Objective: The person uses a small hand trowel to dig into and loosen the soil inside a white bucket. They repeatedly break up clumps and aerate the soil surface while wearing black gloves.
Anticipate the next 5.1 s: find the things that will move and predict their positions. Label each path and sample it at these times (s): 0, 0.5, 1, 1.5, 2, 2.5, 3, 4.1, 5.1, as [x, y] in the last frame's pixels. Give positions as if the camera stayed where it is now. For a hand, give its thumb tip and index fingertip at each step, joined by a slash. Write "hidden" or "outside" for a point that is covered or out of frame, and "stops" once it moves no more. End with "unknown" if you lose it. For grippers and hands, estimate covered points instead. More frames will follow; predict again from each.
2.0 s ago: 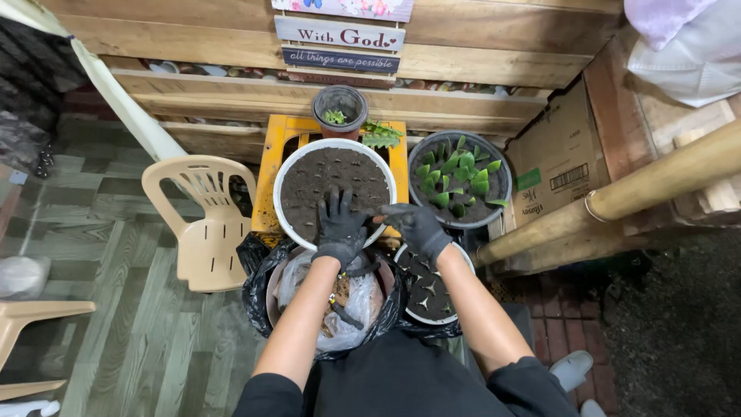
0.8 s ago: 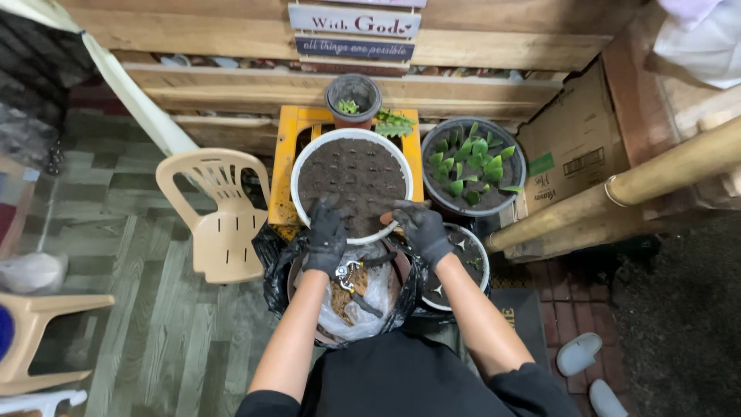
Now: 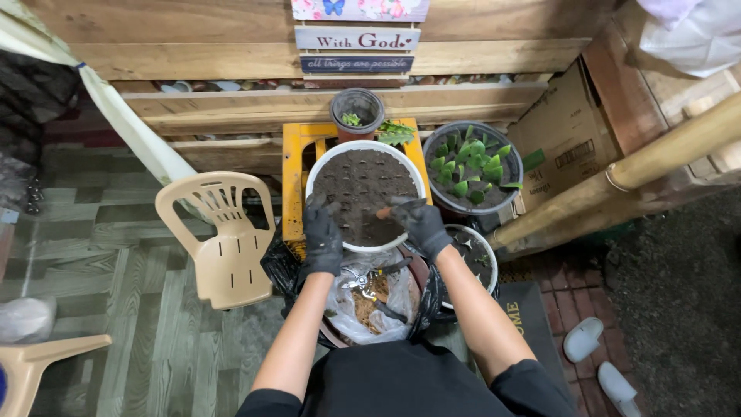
small hand trowel with wooden handle: [398, 208] [377, 188] [366, 187] [368, 183] [362, 174] [365, 178] [367, 189] [340, 186] [348, 173]
left hand: [327, 219]/[331, 201] [324, 198]/[328, 190] [336, 200]/[336, 196] [336, 203]/[340, 194] [338, 205]/[342, 196] [338, 208]/[344, 199] [338, 210]/[339, 198] [320, 198]/[317, 192] [323, 204]/[329, 196]
right hand: [396, 213]/[394, 208] [376, 194]/[371, 190] [360, 191]/[359, 189] [364, 185]/[362, 178] [356, 176]/[356, 169] [359, 179]/[360, 174] [358, 192]/[360, 187] [334, 191]/[327, 191] [342, 174]/[334, 175]

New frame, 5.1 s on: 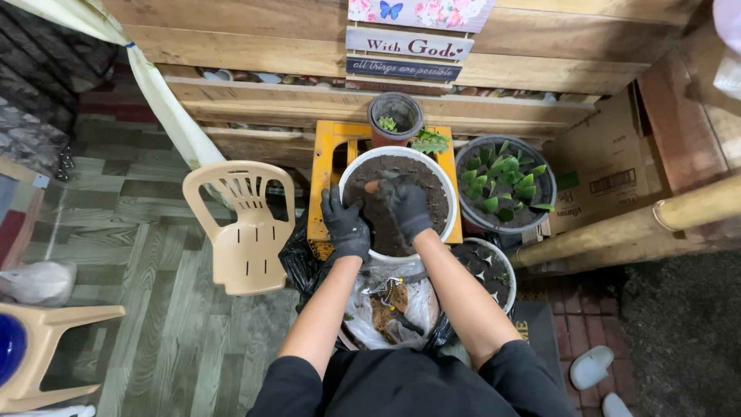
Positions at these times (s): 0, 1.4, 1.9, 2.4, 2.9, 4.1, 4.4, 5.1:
small hand trowel with wooden handle: [388, 183] [371, 197] [379, 201] [382, 204] [395, 186] [378, 194] [406, 179] [390, 191]
left hand: [356, 211]/[363, 203] [345, 208]/[341, 196] [341, 211]/[340, 201] [350, 192]/[335, 180] [355, 198]/[354, 195] stops
right hand: [381, 183]/[373, 183] [369, 199]/[368, 194] [376, 207]/[372, 207] [380, 207]/[375, 202] [394, 190]/[393, 185] [377, 198]/[365, 198] [405, 184]/[403, 187] [387, 196]/[384, 194]

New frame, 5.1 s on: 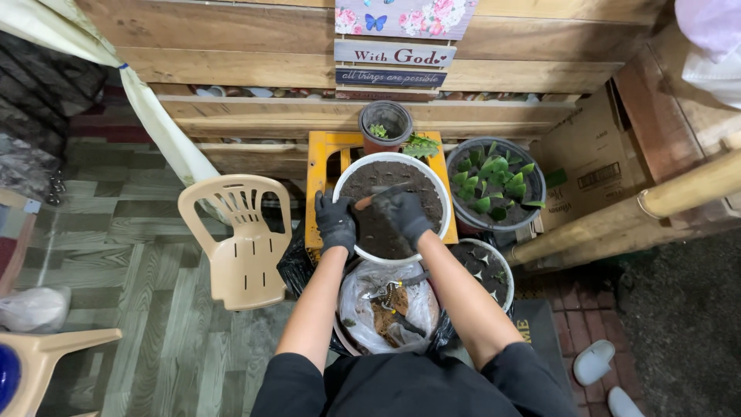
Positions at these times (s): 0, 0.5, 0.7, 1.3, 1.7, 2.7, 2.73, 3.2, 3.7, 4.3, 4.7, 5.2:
small hand trowel with wooden handle: [381, 196] [383, 203] [389, 202] [412, 204] [401, 197] [414, 208] [412, 208] [434, 210] [436, 215] [435, 214] [436, 199] [421, 193]
left hand: [343, 206]/[348, 200] [341, 207]/[347, 202] [343, 207]/[348, 201] [349, 205]/[352, 198] [370, 202]/[367, 203] [369, 212]/[367, 204] [369, 211]/[368, 204] [385, 210]/[387, 198] [389, 204]/[390, 203] [385, 210]/[387, 208] [390, 207]/[390, 205] [387, 210]/[389, 203]
right hand: [378, 201]/[375, 199] [383, 208]/[380, 206] [387, 208]/[384, 205] [411, 209]/[407, 199] [403, 198]/[397, 189] [410, 210]/[406, 207] [410, 211]/[405, 207] [433, 211]/[430, 202] [432, 218]/[431, 211] [431, 216]/[426, 207] [433, 201]/[430, 192] [419, 196]/[416, 188]

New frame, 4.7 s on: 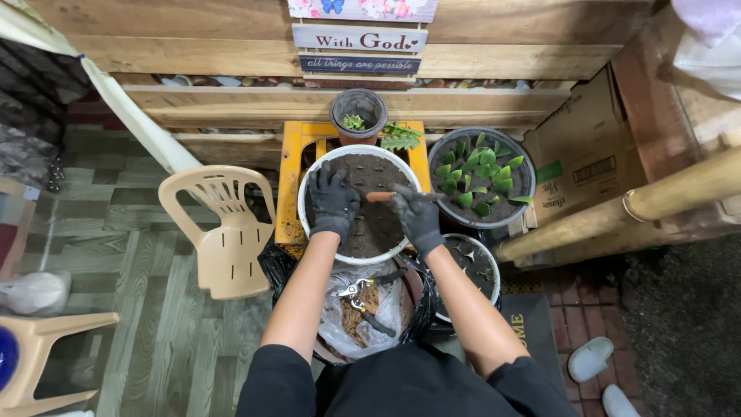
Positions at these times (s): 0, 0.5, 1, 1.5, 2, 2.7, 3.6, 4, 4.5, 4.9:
small hand trowel with wooden handle: [398, 196] [384, 189] [371, 187] [383, 200] [379, 209] [368, 186] [386, 194] [391, 193] [401, 202] [425, 202]
left hand: [355, 203]/[355, 201] [352, 206]/[354, 199] [348, 207]/[346, 200] [354, 205]/[353, 202] [349, 205]/[353, 203] [345, 222]/[339, 212] [355, 201]/[353, 200] [354, 204]/[356, 200] [353, 207]/[355, 202] [375, 208]/[376, 200]
right hand: [394, 198]/[392, 188] [381, 192]/[380, 183] [373, 195]/[378, 198] [381, 208]/[385, 217] [377, 212]/[373, 203] [362, 188]/[362, 180] [380, 197]/[381, 191] [391, 198]/[386, 193] [395, 204]/[393, 198] [422, 204]/[418, 195]

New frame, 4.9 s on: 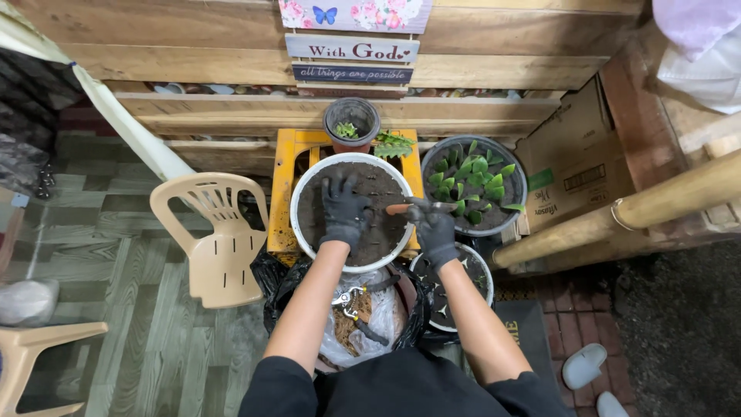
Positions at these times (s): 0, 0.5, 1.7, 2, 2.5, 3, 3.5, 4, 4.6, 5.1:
small hand trowel with wooden handle: [417, 207] [408, 204] [397, 195] [404, 201] [391, 207] [402, 197] [379, 200] [381, 207] [390, 212] [405, 201]
left hand: [367, 214]/[368, 206] [369, 212]/[367, 210] [368, 212]/[359, 191] [366, 211]/[368, 206] [364, 208]/[368, 209] [338, 208]/[341, 191] [345, 221]/[345, 209] [333, 218]/[337, 210] [357, 226]/[359, 211] [366, 232]/[365, 220]
right hand: [413, 209]/[410, 200] [402, 206]/[400, 199] [393, 200]/[393, 197] [400, 204]/[399, 199] [388, 213]/[380, 210] [400, 197]/[394, 189] [373, 203]/[374, 203] [375, 212]/[373, 210] [384, 217]/[385, 210] [400, 201]/[397, 194]

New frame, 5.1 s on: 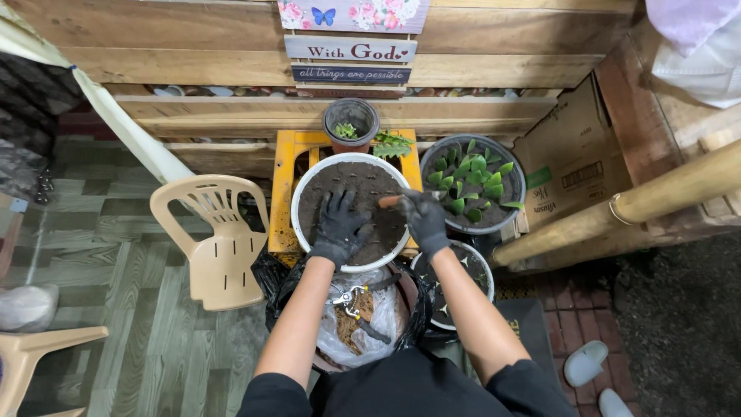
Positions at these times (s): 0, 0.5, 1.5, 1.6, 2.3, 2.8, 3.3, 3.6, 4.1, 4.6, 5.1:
small hand trowel with wooden handle: [408, 199] [397, 194] [420, 212] [420, 214] [438, 212] [436, 196] [432, 197] [423, 201] [435, 191] [406, 200] [418, 200]
left hand: [369, 230]/[368, 218] [370, 231]/[369, 217] [365, 231]/[370, 219] [365, 230]/[371, 218] [397, 230]/[398, 217] [393, 209]/[391, 207] [396, 201]/[395, 201] [395, 201]/[395, 201] [383, 208]/[382, 204] [381, 225]/[379, 223] [378, 225]/[380, 220]
right hand: [403, 199]/[399, 192] [394, 198]/[394, 190] [413, 215]/[412, 207] [413, 217]/[412, 209] [436, 210]/[432, 201] [431, 198]/[430, 186] [424, 201]/[420, 197] [417, 202]/[415, 200] [434, 191]/[430, 183] [401, 202]/[406, 205] [410, 202]/[410, 197]

